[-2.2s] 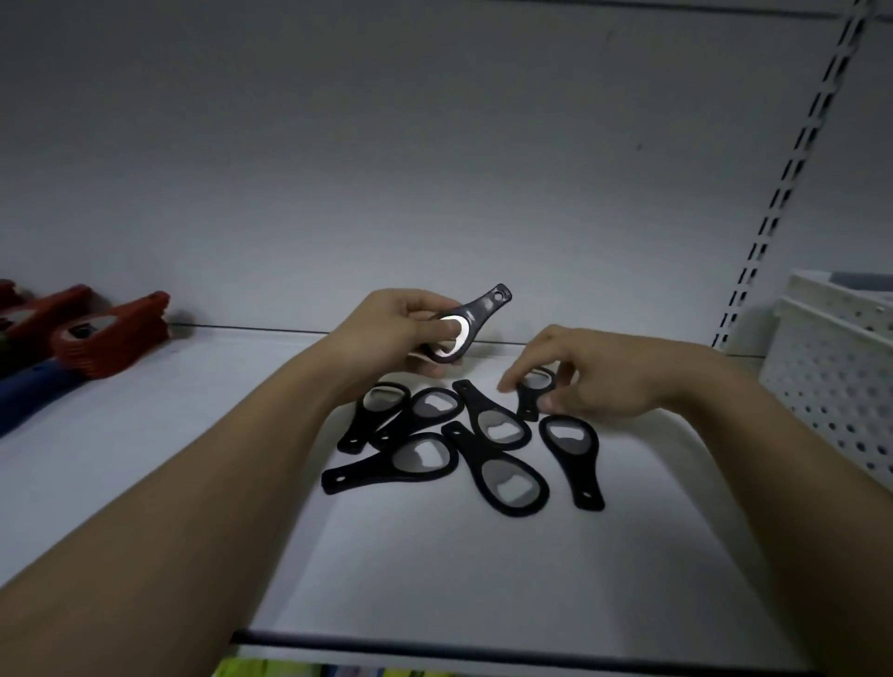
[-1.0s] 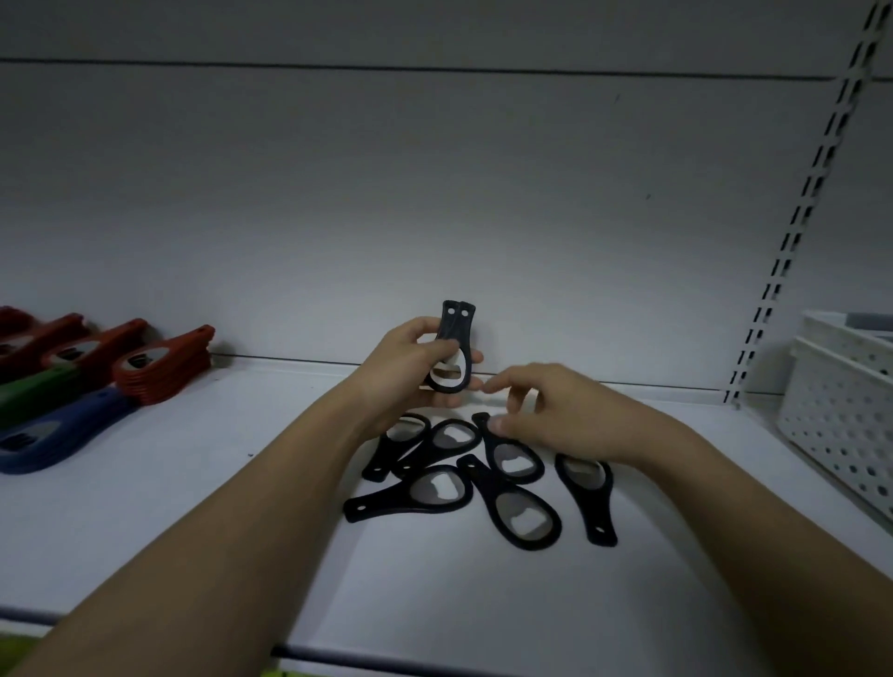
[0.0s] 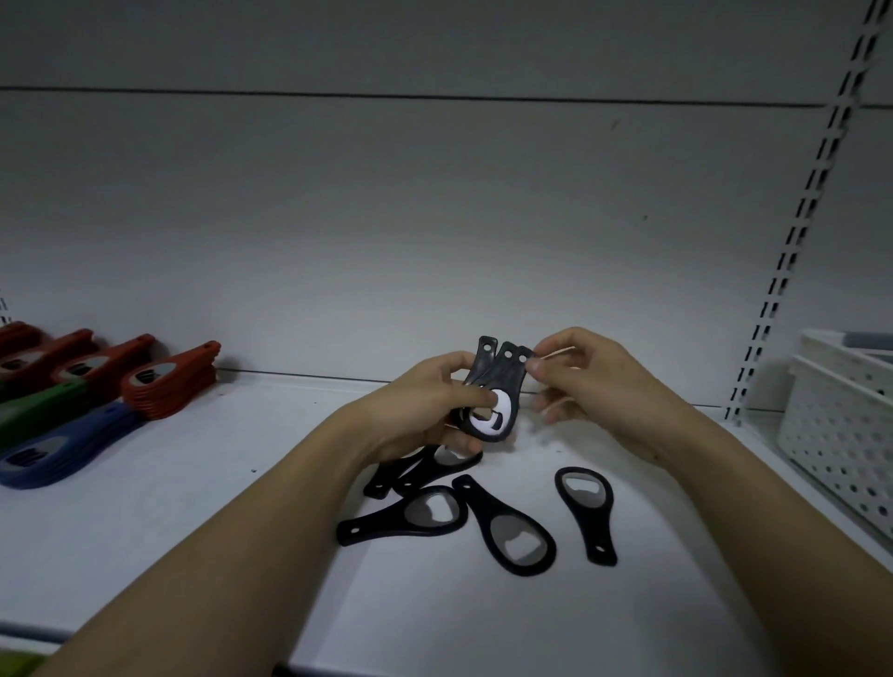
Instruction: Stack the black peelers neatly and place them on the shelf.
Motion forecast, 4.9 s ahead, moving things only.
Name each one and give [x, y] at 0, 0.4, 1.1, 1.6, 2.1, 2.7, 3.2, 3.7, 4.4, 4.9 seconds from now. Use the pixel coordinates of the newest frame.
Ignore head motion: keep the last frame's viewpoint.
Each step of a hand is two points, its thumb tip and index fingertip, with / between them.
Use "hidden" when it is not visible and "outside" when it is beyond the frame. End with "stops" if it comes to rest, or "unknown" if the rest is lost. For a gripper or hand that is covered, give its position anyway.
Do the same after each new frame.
stack of black opener-style peelers: [486, 395] [475, 385] [452, 372] [488, 382] [440, 359] [444, 373] [445, 364] [386, 343] [468, 392] [409, 356]
black opener-style peeler: [589, 510] [581, 497] [544, 425] [522, 377] hidden hidden hidden hidden hidden hidden
black opener-style peeler: [508, 529] [508, 529] [508, 529] [508, 529] [508, 529] [512, 417] hidden hidden hidden hidden
black opener-style peeler: [440, 465] [440, 465] [440, 465] [440, 465] [440, 465] [440, 465] [440, 465] [469, 456] [494, 384] hidden
left hand: [497, 400]/[503, 378] [478, 387]/[488, 370] [466, 376]/[473, 364] [512, 386]/[520, 367] [452, 380]/[460, 346] [476, 354]/[475, 372] [468, 369]/[476, 350] [421, 333]/[415, 323] [504, 369]/[520, 396] [415, 313]/[433, 343]
right hand: [527, 365]/[531, 361] [570, 470]/[576, 459] [525, 429]/[527, 421] [538, 347]/[537, 343] [471, 462]/[467, 450] [517, 373]/[523, 365] [508, 377]/[502, 366] [470, 467]/[461, 432] [499, 385]/[502, 388] [443, 446]/[449, 454]

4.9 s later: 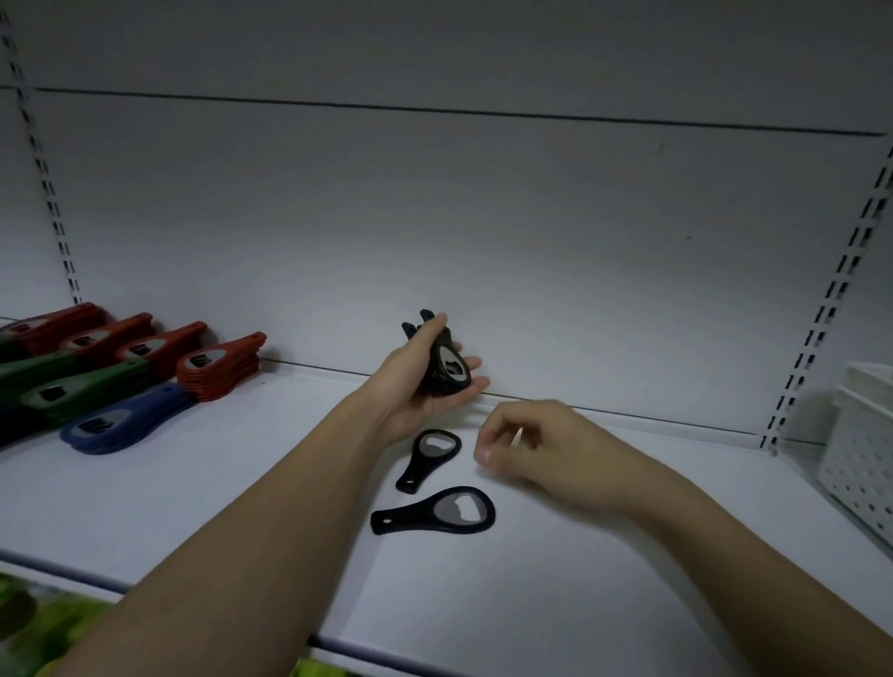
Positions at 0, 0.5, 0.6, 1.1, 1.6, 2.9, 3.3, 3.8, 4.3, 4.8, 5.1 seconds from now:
stack of black opener-style peelers: [444, 359] [428, 349] [429, 350] [501, 382] [416, 342] [519, 392] [534, 406] [534, 403] [130, 444] outside outside
black opener-style peeler: [438, 512] [455, 482] [469, 431] [522, 380] hidden hidden hidden hidden hidden hidden hidden
left hand: [453, 318]/[468, 348] [427, 308]/[448, 325] [427, 312]/[448, 329] [528, 361]/[540, 385] [446, 316]/[455, 330] [554, 440]/[557, 414] [557, 444]/[563, 422] [549, 429]/[542, 408] [219, 469]/[221, 426] outside outside
right hand: [474, 448]/[479, 456] [460, 496]/[455, 468] [475, 444]/[476, 434] [521, 379]/[521, 389] [452, 464]/[419, 439] [533, 363]/[533, 347] [523, 371]/[520, 350] [577, 340]/[547, 348] [427, 438]/[424, 456] [242, 431]/[258, 446] [261, 420]/[275, 460]

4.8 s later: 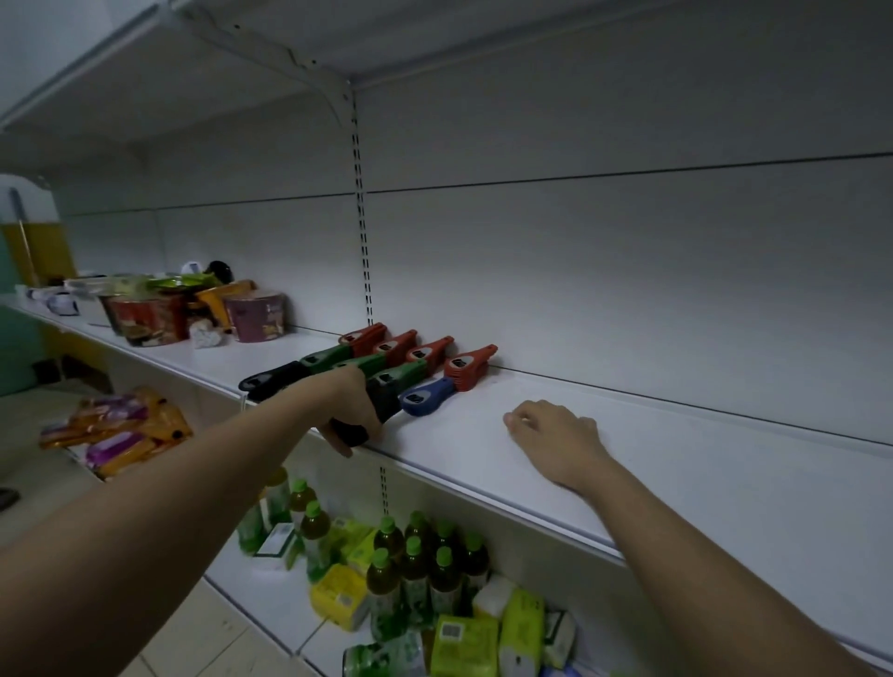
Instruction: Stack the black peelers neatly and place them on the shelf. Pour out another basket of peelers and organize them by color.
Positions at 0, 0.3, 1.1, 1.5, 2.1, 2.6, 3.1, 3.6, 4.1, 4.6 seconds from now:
stack of black opener-style peelers: [371, 415] [385, 420] [382, 435] stops
white perforated plastic basket: outside outside outside outside outside outside outside [873, 449] [846, 442] [842, 442]
pile of blue, pink and green peelers: hidden hidden hidden outside outside outside outside [846, 388] [781, 426] [780, 429]
left hand: [377, 444]/[368, 414] [391, 444]/[381, 418] [491, 348]/[452, 334] [805, 376]/[730, 374] outside outside outside [793, 383]/[780, 397] [734, 388]/[718, 417] [805, 454]/[749, 420]
right hand: [509, 409]/[511, 423] [521, 403]/[530, 432] [533, 403]/[531, 407] outside unknown

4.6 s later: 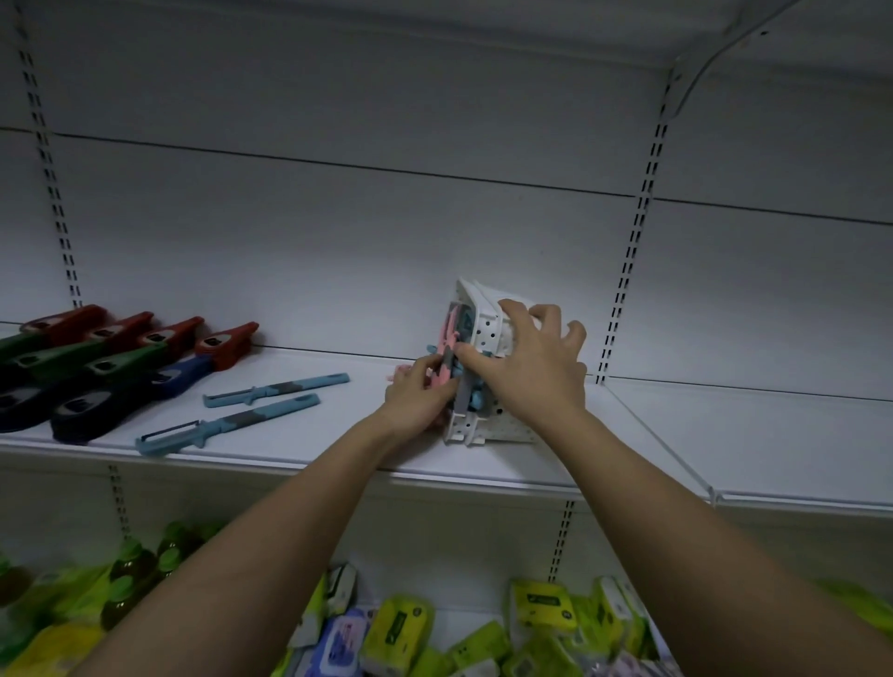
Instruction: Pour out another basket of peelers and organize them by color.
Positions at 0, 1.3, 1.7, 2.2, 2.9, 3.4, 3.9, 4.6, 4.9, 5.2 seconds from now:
white perforated plastic basket: [495, 366] [501, 363] [502, 362] [501, 362] [513, 361] [508, 359] [529, 341] [656, 331] [701, 378] [712, 402]
pile of blue, pink and green peelers: [452, 356] [455, 368] [454, 370] [447, 374] [426, 383] [422, 382] [436, 388] [466, 389] stops
left hand: [469, 372]/[448, 360] [462, 373]/[464, 407] [461, 376]/[465, 406] [452, 372]/[461, 398] [467, 366]/[433, 337] [465, 377]/[458, 349] [503, 395]/[482, 351] [590, 341]/[571, 322] [709, 413]/[694, 364] [722, 390]/[757, 353]
right hand: [458, 341]/[502, 300] [465, 339]/[507, 297] [476, 402]/[495, 307] [476, 394]/[486, 291] [470, 357]/[539, 304] [469, 355]/[516, 298] [506, 394]/[510, 326] [626, 332]/[688, 279] [761, 340]/[812, 359] [838, 368]/[816, 411]

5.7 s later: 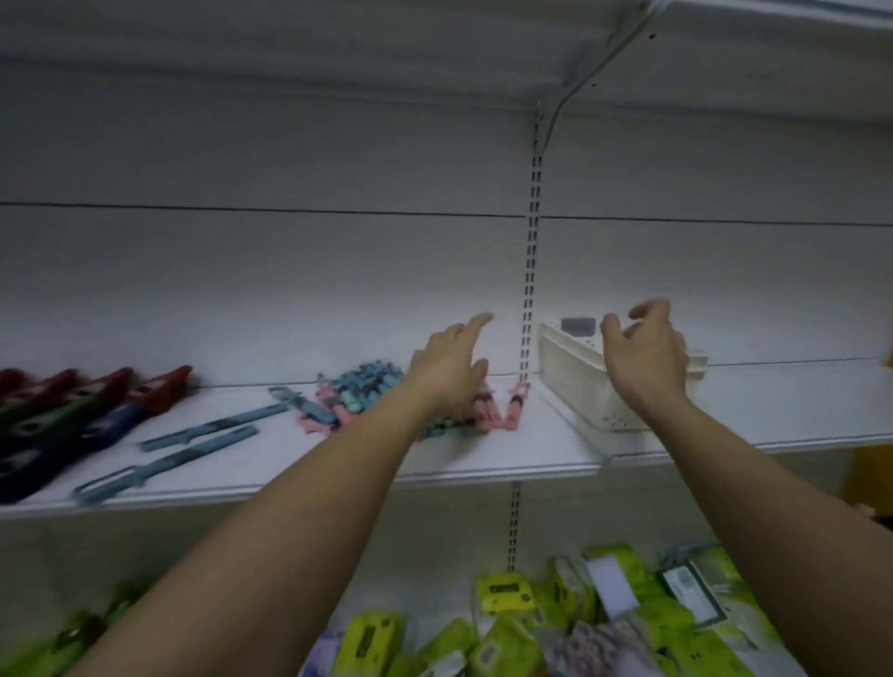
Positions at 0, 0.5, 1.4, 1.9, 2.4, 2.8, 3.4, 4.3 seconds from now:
blue peeler with grey band: [170, 463] [185, 464] [275, 445] [246, 433] [228, 448] [229, 408] [201, 419] [201, 419]
blue peeler with grey band: [214, 426] [214, 426] [246, 426] [242, 407] [231, 433] [237, 402] [217, 419] [217, 419]
blue peeler with grey band: [304, 406] [304, 406] [304, 406] [270, 414] [239, 423] [247, 398] [234, 416] [234, 416]
left hand: [485, 357]/[488, 310] [232, 437]/[195, 406] [266, 418]/[256, 422] [237, 410]/[247, 408] [231, 375]/[258, 389] [241, 422]/[256, 405] [351, 358]/[346, 352] [345, 340]/[340, 351]
right hand: [609, 312]/[630, 315] [322, 414]/[353, 377] [312, 433]/[309, 414] [283, 402]/[282, 399] [229, 406]/[219, 400] [279, 410]/[273, 395] [356, 355]/[357, 354] [365, 356]/[373, 347]

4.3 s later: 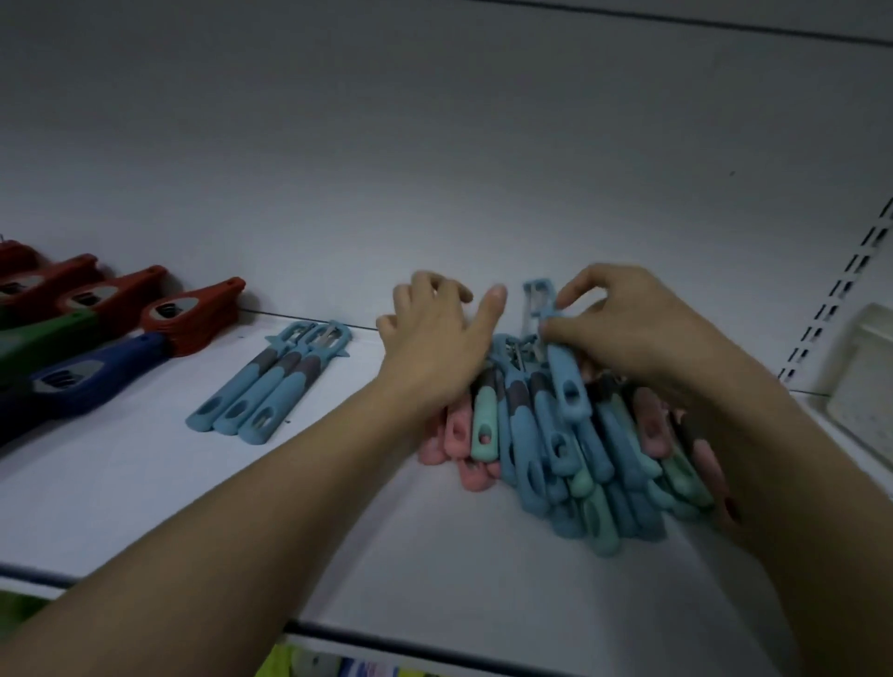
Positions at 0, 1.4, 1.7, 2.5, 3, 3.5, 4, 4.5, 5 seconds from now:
bunch of blue peelers: [557, 352] [493, 291] [488, 292] [479, 289] [502, 279] [470, 277] [479, 278] [489, 298] [467, 289]
blue peeler with grey band: hidden hidden hidden [585, 314] [513, 310] [487, 275] hidden hidden hidden
blue peeler with grey band: hidden hidden hidden hidden hidden [544, 419] [581, 379] [525, 356] [491, 347]
left hand: [500, 283]/[478, 297] [508, 292]/[517, 293] [506, 308]/[504, 281] [502, 302]/[500, 286] [543, 291]/[541, 286] [509, 323]/[480, 300] [511, 315]/[506, 307] [523, 325]/[527, 313] [502, 316]/[503, 297]
right hand: [535, 321]/[551, 305] [525, 276]/[532, 280] [551, 293]/[565, 312] [567, 279]/[584, 289] [520, 274]/[526, 293] [504, 370]/[549, 378] [554, 357]/[568, 366] [508, 325]/[530, 323] [542, 310]/[565, 308]

